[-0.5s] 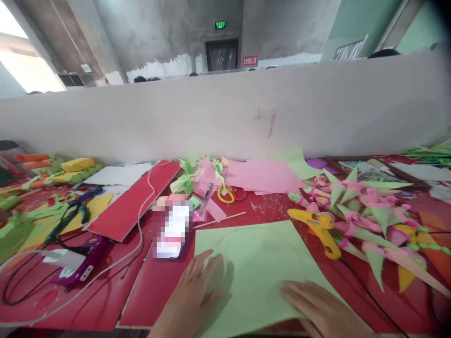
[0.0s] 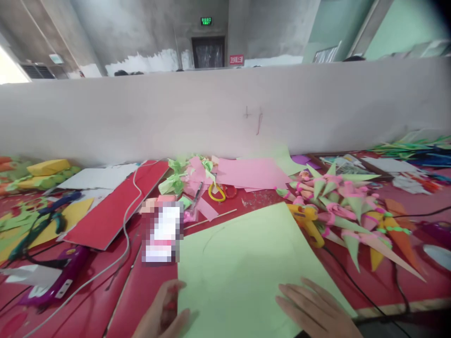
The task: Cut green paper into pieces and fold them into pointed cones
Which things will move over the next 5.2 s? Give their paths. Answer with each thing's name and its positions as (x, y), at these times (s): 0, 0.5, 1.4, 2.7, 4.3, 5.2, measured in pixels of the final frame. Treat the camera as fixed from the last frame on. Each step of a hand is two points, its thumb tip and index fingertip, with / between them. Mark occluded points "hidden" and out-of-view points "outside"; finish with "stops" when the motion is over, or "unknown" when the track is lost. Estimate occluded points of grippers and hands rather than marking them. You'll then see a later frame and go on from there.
light green paper sheet with drawn circle: (247, 272) (237, 270) (235, 281) (244, 282) (206, 158) (216, 181)
scissors with red and yellow handles: (219, 191) (219, 191) (217, 189) (232, 150) (285, 247) (265, 222)
right hand: (298, 322)/(274, 305) (293, 289)/(281, 283) (217, 189)/(220, 188) (227, 134)/(225, 145) (298, 255)/(281, 258) unknown

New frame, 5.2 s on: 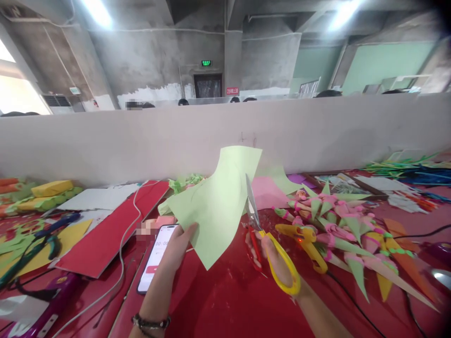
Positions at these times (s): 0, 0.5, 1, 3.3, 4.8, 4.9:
light green paper sheet with drawn circle: (215, 202) (197, 178) (216, 185) (209, 202) (218, 204) (219, 202)
scissors with red and yellow handles: (264, 245) (257, 235) (264, 238) (264, 243) stops
left hand: (198, 223)/(198, 219) (176, 216)/(178, 213) (197, 222)/(198, 217) (187, 221)/(184, 216) (192, 230)/(192, 238) (191, 227)/(192, 232)

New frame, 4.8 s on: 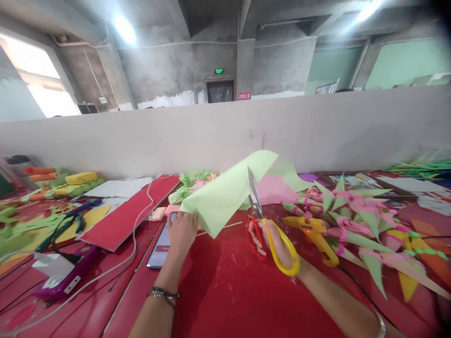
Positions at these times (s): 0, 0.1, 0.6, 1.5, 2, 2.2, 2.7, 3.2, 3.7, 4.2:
light green paper sheet with drawn circle: (224, 192) (225, 190) (221, 185) (224, 187) (230, 189) (228, 189) (222, 185) (223, 180) (225, 184) (229, 171)
scissors with red and yellow handles: (264, 228) (265, 227) (266, 225) (274, 223) (276, 222) (275, 222) (272, 222) (275, 220) stops
left hand: (198, 214)/(197, 222) (198, 211)/(198, 216) (202, 206)/(201, 202) (209, 210)/(205, 204) (215, 213)/(213, 209) (214, 213)/(210, 207) (208, 209)/(205, 204) (205, 208)/(204, 204) (206, 209)/(204, 204) (189, 201)/(194, 202)
right hand: (264, 218)/(253, 232) (266, 217)/(254, 231) (267, 218)/(255, 230) (281, 210)/(260, 225) (280, 209)/(263, 226) (279, 210)/(264, 227) (275, 212)/(262, 229) (279, 208)/(261, 222) (280, 208)/(266, 228) (280, 207)/(267, 227)

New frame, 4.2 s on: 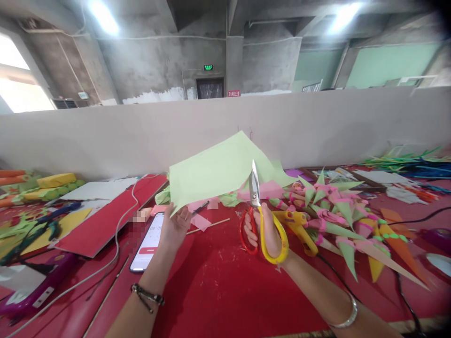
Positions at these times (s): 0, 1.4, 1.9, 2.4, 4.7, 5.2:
light green paper sheet with drawn circle: (215, 169) (205, 184) (193, 180) (191, 156) (224, 188) (224, 194)
scissors with red and yellow handles: (259, 217) (251, 224) (246, 223) (248, 222) (256, 219) (259, 220)
left hand: (174, 201)/(179, 201) (217, 186)/(218, 186) (200, 192)/(201, 191) (205, 160)/(208, 161) (227, 203)/(236, 220) (232, 206)/(243, 224)
right hand: (263, 203)/(251, 223) (247, 213)/(241, 229) (245, 215)/(235, 229) (247, 215)/(236, 227) (242, 214)/(236, 208) (258, 206)/(246, 223)

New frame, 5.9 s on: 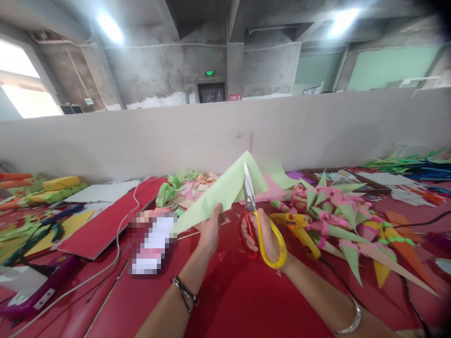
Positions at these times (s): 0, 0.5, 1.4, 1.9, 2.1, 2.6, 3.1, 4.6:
light green paper sheet with drawn circle: (224, 190) (220, 187) (225, 190) (218, 173) (210, 177) (218, 176) hidden (220, 181)
left hand: (221, 204)/(222, 213) (215, 201)/(214, 204) (218, 203)/(221, 213) (208, 202)/(208, 202) (208, 203)/(206, 201) (214, 205)/(211, 202) unknown

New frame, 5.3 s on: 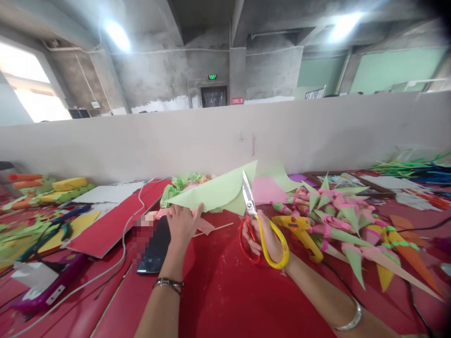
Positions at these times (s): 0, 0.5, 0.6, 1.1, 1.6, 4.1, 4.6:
light green paper sheet with drawn circle: (218, 192) (222, 199) (220, 199) (219, 197) (216, 196) (171, 223) (165, 223)
scissors with red and yellow handles: (257, 223) (256, 225) (256, 224) (258, 223) (254, 223) (271, 267) (269, 266)
left hand: (203, 208)/(199, 211) (154, 250)/(150, 229) (154, 252)/(150, 232) (154, 262)/(154, 235) (135, 237)/(145, 230) (205, 256)/(210, 285) (193, 260)/(199, 287)
right hand: (258, 211)/(247, 233) (256, 213)/(247, 235) (258, 213)/(247, 235) (259, 212)/(248, 233) (256, 214)/(246, 234) (276, 256)/(257, 284) (272, 260)/(251, 272)

